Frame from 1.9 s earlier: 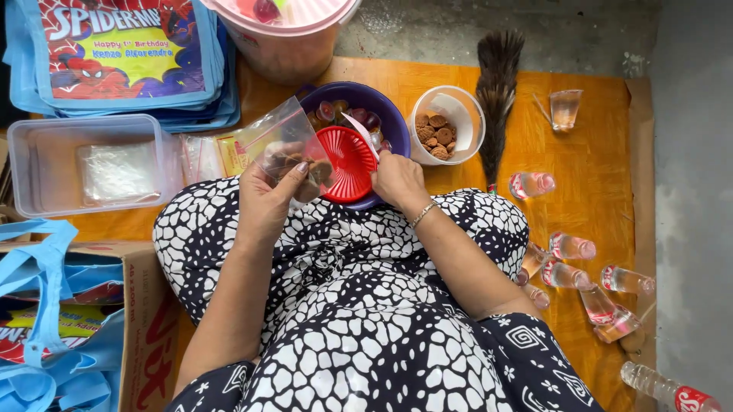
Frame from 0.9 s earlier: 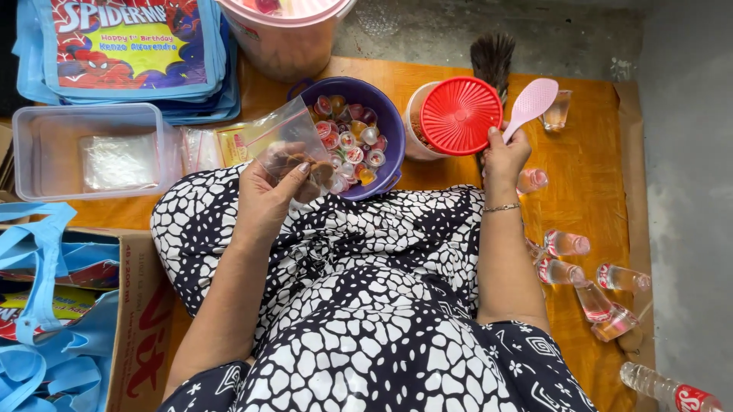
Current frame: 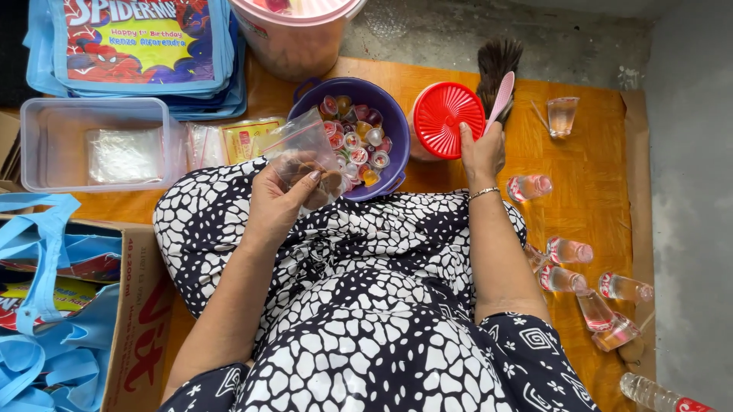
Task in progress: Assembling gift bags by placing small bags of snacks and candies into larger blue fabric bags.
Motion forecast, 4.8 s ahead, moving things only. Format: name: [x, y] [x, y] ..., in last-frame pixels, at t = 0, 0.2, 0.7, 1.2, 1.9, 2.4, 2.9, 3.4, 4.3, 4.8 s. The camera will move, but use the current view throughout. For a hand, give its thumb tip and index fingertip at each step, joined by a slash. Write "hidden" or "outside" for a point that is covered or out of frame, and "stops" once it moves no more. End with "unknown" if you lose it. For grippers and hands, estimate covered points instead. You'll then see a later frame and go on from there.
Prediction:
pink plastic rice spoon: [500, 103] [504, 102] [451, 116] [456, 123] stops
small zip bag of cookies: [305, 160] [316, 168] [330, 173] [370, 212] [373, 224] [372, 225] [370, 231] [368, 229] [370, 229] [370, 222]
left hand: [321, 175]/[317, 158] [331, 178]/[329, 166] [348, 187]/[347, 173] [371, 205]/[390, 213] [371, 219]/[371, 225] [373, 224]/[370, 228] [370, 230]/[368, 232] [364, 230]/[360, 230] [362, 234]/[356, 239] [358, 227]/[352, 234]
right hand: [462, 125]/[483, 126] [468, 123]/[493, 123] [448, 139]/[468, 123] [391, 208]/[387, 176] [383, 227]/[385, 220] [381, 222]/[380, 222] [379, 229]/[385, 231] [384, 225]/[388, 229] [369, 238]/[372, 240] [373, 229]/[377, 234]

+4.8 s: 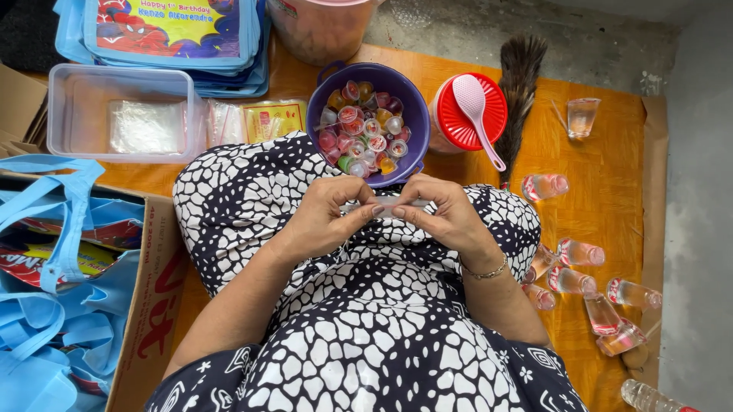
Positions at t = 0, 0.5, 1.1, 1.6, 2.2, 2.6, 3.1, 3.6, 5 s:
small zip bag of cookies: [387, 207] [379, 204] [359, 181] outside outside outside stops
purple bowl of jelly cups: [368, 125] [368, 125] [368, 125] [368, 125] [368, 125] [368, 125] [370, 129] [371, 129] [441, 45]
clear plastic cookie jar: [460, 120] [460, 120] [460, 120] [460, 120] [460, 120] [460, 120] [460, 120] [467, 128] [449, 146]
left hand: [380, 208]/[373, 214] [373, 198]/[373, 190] [341, 166]/[343, 163] [297, 146]/[297, 147] [304, 134]/[297, 129] [305, 134]/[303, 141] [309, 130]/[305, 136] [313, 118]/[311, 120] [318, 103]/[311, 101]
right hand: [394, 210]/[397, 216] [389, 201]/[374, 166] [364, 201]/[361, 191] [392, 6]/[411, 4] outside [414, 50]/[418, 27] [499, 121]/[501, 127] [501, 138]/[505, 148] [510, 138]/[503, 142]

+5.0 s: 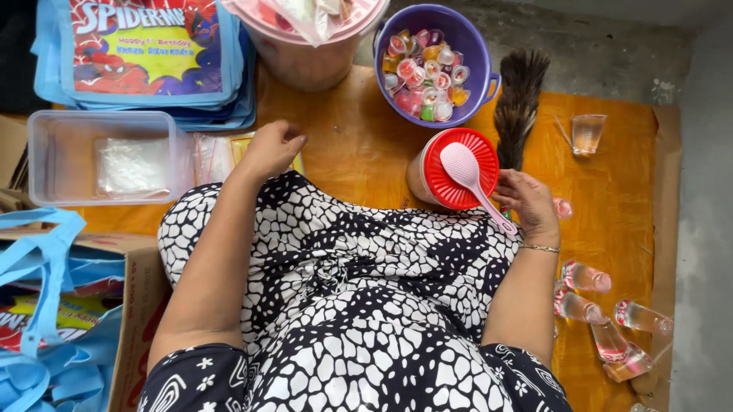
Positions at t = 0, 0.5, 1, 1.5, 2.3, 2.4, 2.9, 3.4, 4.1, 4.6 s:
blue Spider-Man fabric bag: [147, 44] [147, 44] [147, 44] [141, 33] [267, 180] [297, 204] [326, 219] [327, 201] [323, 192] [310, 218]
brown feather duster: [518, 112] [518, 112] [518, 112] [518, 112] [518, 112] [518, 112] [518, 112] [534, 116] [321, 221] [283, 233]
left hand: [304, 139]/[298, 134] [245, 150]/[227, 148] [218, 119]/[221, 134] [233, 129]/[217, 125] [208, 142]/[234, 135] [247, 156]/[248, 144] [284, 201]/[275, 172] [289, 198]/[276, 182] [261, 211]/[259, 192] [245, 226]/[235, 204]
right hand: [508, 170]/[501, 172] [408, 153]/[406, 177] [292, 163]/[281, 144] [217, 96]/[203, 78] [349, 191]/[331, 200] [374, 217]/[357, 220] [533, 184]/[540, 179] [523, 188]/[528, 189] [419, 273]/[396, 256] [395, 275]/[380, 257]

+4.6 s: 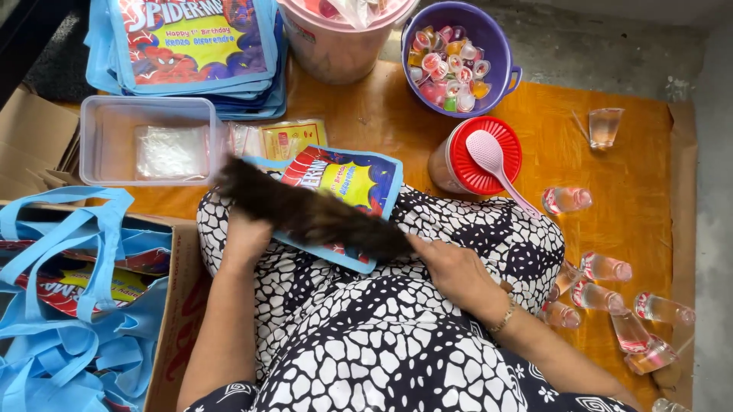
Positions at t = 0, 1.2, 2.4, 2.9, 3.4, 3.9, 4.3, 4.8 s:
brown feather duster: [315, 215] [350, 165] [382, 141] [368, 183] [365, 180] [396, 178] [395, 182] [376, 176]
left hand: [280, 207]/[270, 187] [293, 223]/[299, 220] [347, 260]/[359, 253] [342, 258]/[352, 257] [346, 256]/[356, 246] [345, 265]/[362, 250] [300, 166]/[288, 158] [275, 161]/[269, 165]
right hand: [425, 253]/[409, 236] [444, 239]/[430, 220] [480, 249]/[469, 231] [443, 247]/[434, 234] [448, 246]/[438, 226] [452, 238]/[450, 224] [451, 245]/[449, 228] [462, 255]/[458, 235]

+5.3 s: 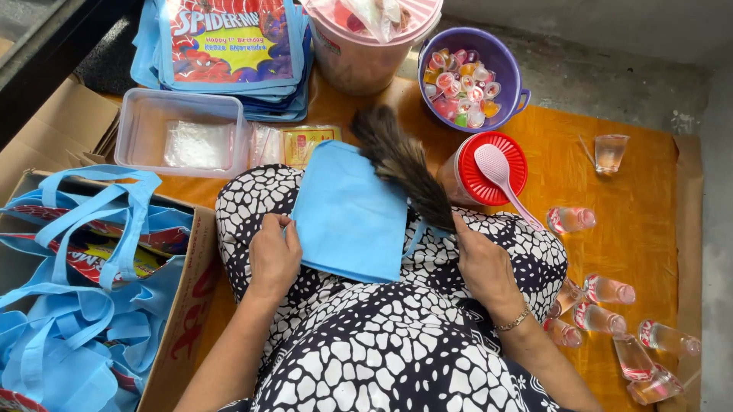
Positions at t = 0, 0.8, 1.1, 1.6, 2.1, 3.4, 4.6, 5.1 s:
blue Spider-Man fabric bag: [350, 213] [355, 218] [356, 220] [342, 220] [299, 200] [309, 216] [353, 230] [355, 235]
brown feather duster: [405, 167] [339, 220] [368, 199] [374, 187] [372, 186] [402, 170] [351, 230] [374, 216]
left hand: [289, 223]/[286, 226] [307, 241]/[295, 266] [309, 238]/[294, 265] [288, 226]/[295, 248] [307, 242]/[308, 265] [284, 225]/[270, 229] [336, 278]/[334, 282] [339, 274]/[333, 277]
right hand: [462, 239]/[454, 214] [441, 259]/[418, 241] [451, 266]/[434, 247] [464, 272]/[451, 251] [463, 269]/[447, 248] [475, 241]/[463, 218] [454, 261]/[434, 247] [470, 261]/[453, 246]

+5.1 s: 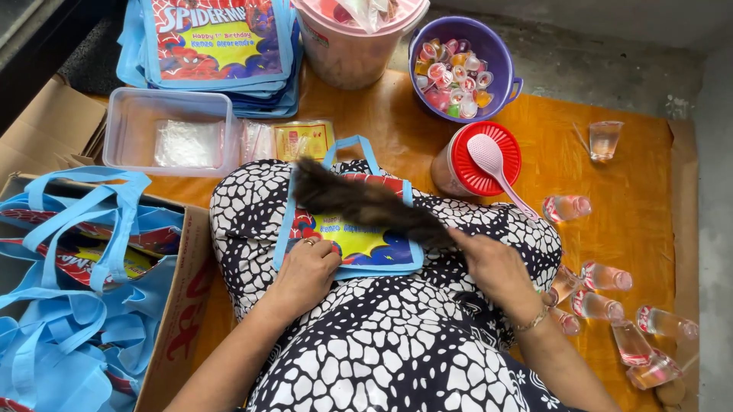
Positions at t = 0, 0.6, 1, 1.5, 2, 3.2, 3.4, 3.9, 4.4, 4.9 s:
blue Spider-Man fabric bag: [350, 225] [349, 220] [341, 226] [339, 183] [308, 178] [331, 202] [328, 212] [345, 223] [310, 173] [319, 208]
brown feather duster: [369, 206] [424, 178] [399, 191] [349, 262] [420, 151] [470, 108] [404, 136] [420, 130] [504, 187] [423, 184]
left hand: [336, 265]/[330, 269] [339, 257]/[335, 263] [323, 243]/[317, 251] [312, 226]/[298, 242] [309, 208]/[296, 194] [280, 226]/[284, 228] [294, 228]/[284, 233] [306, 241]/[316, 219] [337, 233]/[295, 209] [319, 233]/[290, 221]
right hand: [467, 248]/[450, 233] [480, 239]/[469, 220] [486, 257]/[476, 239] [475, 287]/[458, 263] [529, 272]/[534, 242] [543, 245]/[552, 221] [519, 254]/[522, 234] [534, 262]/[542, 241] [565, 269]/[565, 253] [499, 254]/[492, 241]

